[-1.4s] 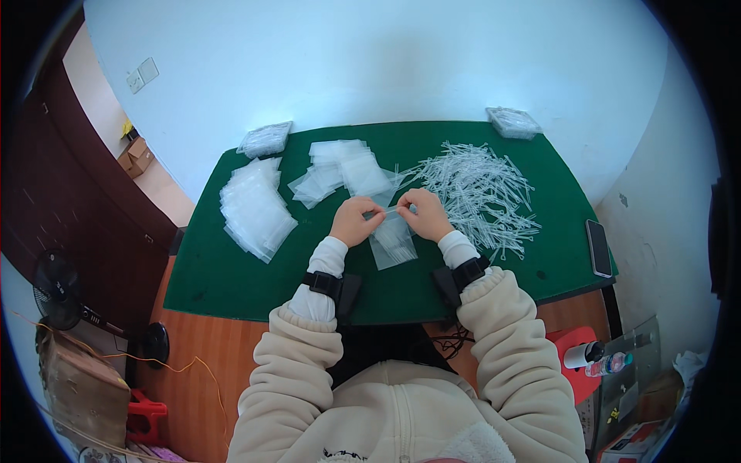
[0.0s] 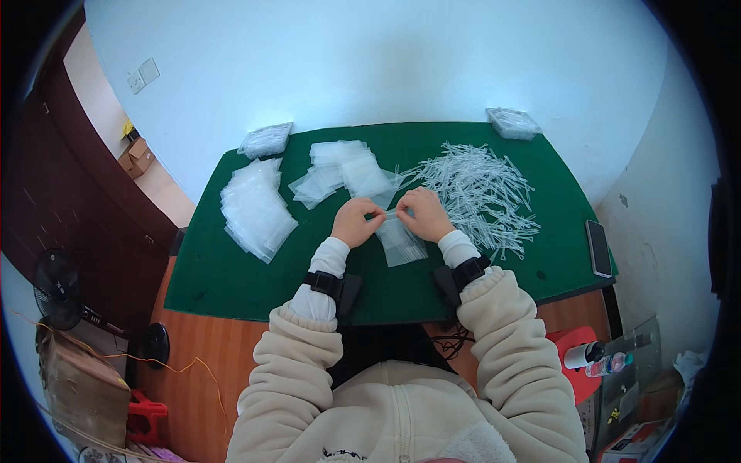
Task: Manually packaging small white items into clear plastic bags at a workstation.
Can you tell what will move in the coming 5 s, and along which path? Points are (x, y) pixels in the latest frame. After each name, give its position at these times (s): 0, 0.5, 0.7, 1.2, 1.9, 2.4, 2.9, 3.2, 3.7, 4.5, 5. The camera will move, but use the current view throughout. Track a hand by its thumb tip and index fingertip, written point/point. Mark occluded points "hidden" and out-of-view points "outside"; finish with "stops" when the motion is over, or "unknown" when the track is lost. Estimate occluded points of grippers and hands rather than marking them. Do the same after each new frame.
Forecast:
clear zip bag filled with white sticks: (401, 237) (393, 231) (391, 238) (393, 229) (397, 218) (398, 215) (398, 217) (400, 221) (393, 239) (403, 227) (403, 236)
left hand: (383, 218)/(379, 217) (382, 218)/(378, 215) (386, 221)/(384, 218) (378, 216)/(374, 213) (372, 208)/(367, 208) (371, 205)/(368, 204) (375, 205)/(375, 193) (381, 209)/(385, 200) (388, 218)/(385, 224) (381, 211)/(380, 215) (386, 216)/(385, 215)
right hand: (401, 214)/(402, 212) (401, 213)/(403, 213) (395, 215)/(399, 214) (405, 209)/(407, 209) (414, 196)/(416, 196) (408, 197)/(411, 202) (406, 197)/(408, 205) (397, 206)/(399, 213) (395, 208)/(397, 214) (405, 198)/(405, 203) (398, 212)/(397, 208)

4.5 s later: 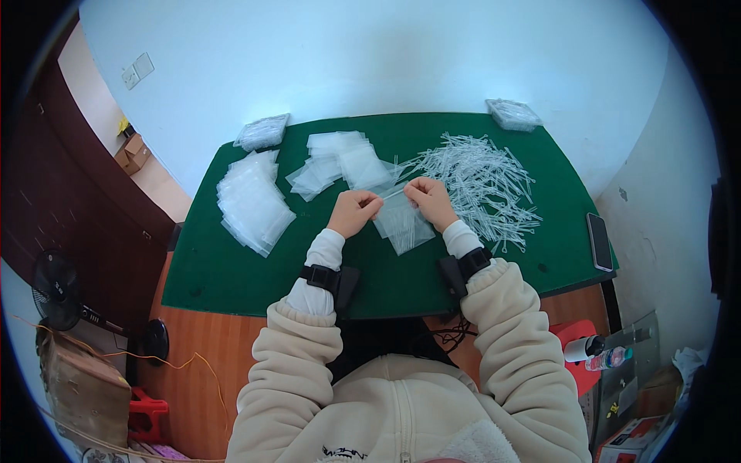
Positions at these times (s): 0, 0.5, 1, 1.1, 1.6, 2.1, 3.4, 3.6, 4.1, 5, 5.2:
clear zip bag filled with white sticks: (403, 219) (403, 228) (402, 226) (408, 225) (401, 235) (401, 222) (408, 218) (407, 229) (404, 234) (408, 221) (408, 219)
left hand: (381, 202)/(379, 207) (386, 207)/(384, 206) (381, 207)/(378, 208) (381, 211)/(378, 212) (389, 208)/(387, 210) (381, 201)/(384, 206) (380, 208)/(382, 215) (375, 198)/(378, 205) (392, 207)/(396, 214) (379, 205)/(385, 211) (376, 201)/(382, 206)
right hand: (404, 190)/(405, 194) (398, 203)/(397, 199) (407, 195)/(409, 194) (407, 195)/(409, 194) (397, 199)/(397, 199) (408, 188)/(406, 191) (417, 186)/(418, 193) (406, 193)/(406, 201) (399, 198)/(402, 208) (412, 186)/(414, 198) (414, 184)/(415, 195)

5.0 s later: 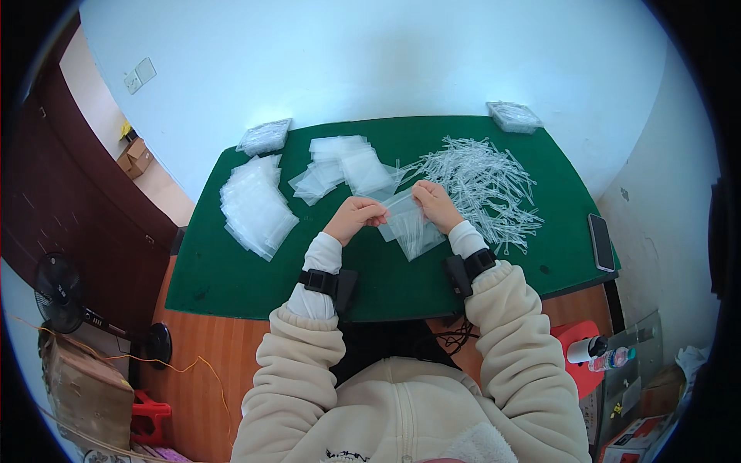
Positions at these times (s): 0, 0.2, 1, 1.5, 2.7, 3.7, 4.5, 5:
clear zip bag filled with white sticks: (410, 225) (410, 223) (388, 218) (389, 205) (280, 222) (271, 208) (276, 218) (280, 225)
left hand: (381, 209)/(387, 215) (378, 205)/(384, 210) (379, 205)/(381, 202) (363, 200)/(359, 202) (291, 234)/(277, 200) (280, 224)/(254, 195) (330, 207)/(318, 171) (353, 265)/(349, 228)
right hand: (413, 190)/(415, 201) (415, 188)/(417, 199) (398, 197)/(396, 210) (401, 203)/(403, 206) (400, 202)/(403, 204) (381, 226)/(386, 195) (356, 251)/(357, 211) (433, 295)/(426, 251)

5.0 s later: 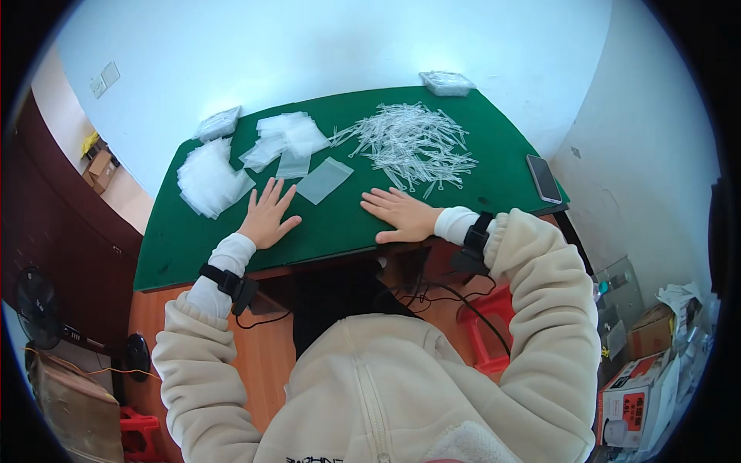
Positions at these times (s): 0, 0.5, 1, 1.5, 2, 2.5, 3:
left hand: (297, 219)/(291, 186) (320, 236)/(316, 205) (325, 238)/(331, 230) outside outside (350, 446)/(392, 436) (375, 413)/(404, 409)
right hand: (375, 237)/(364, 199) (416, 151)/(415, 147) (470, 202)/(464, 196) (436, 174)/(435, 169) (449, 182)/(450, 181) (447, 183)/(446, 183) (444, 185)/(444, 184)

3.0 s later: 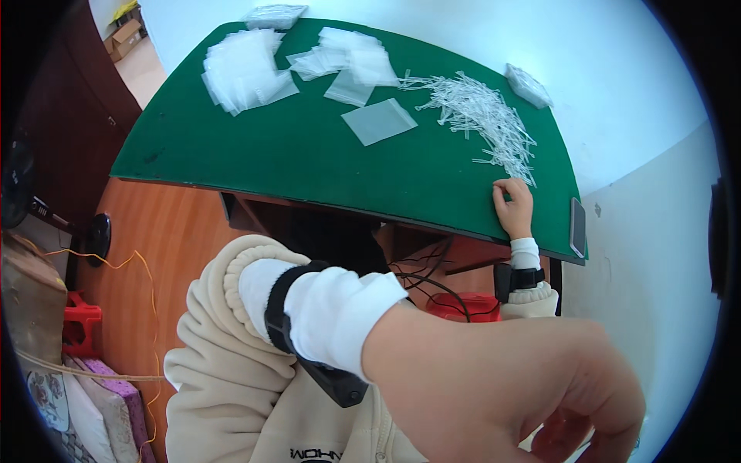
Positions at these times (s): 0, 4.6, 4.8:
left hand: outside outside outside/(571, 456)

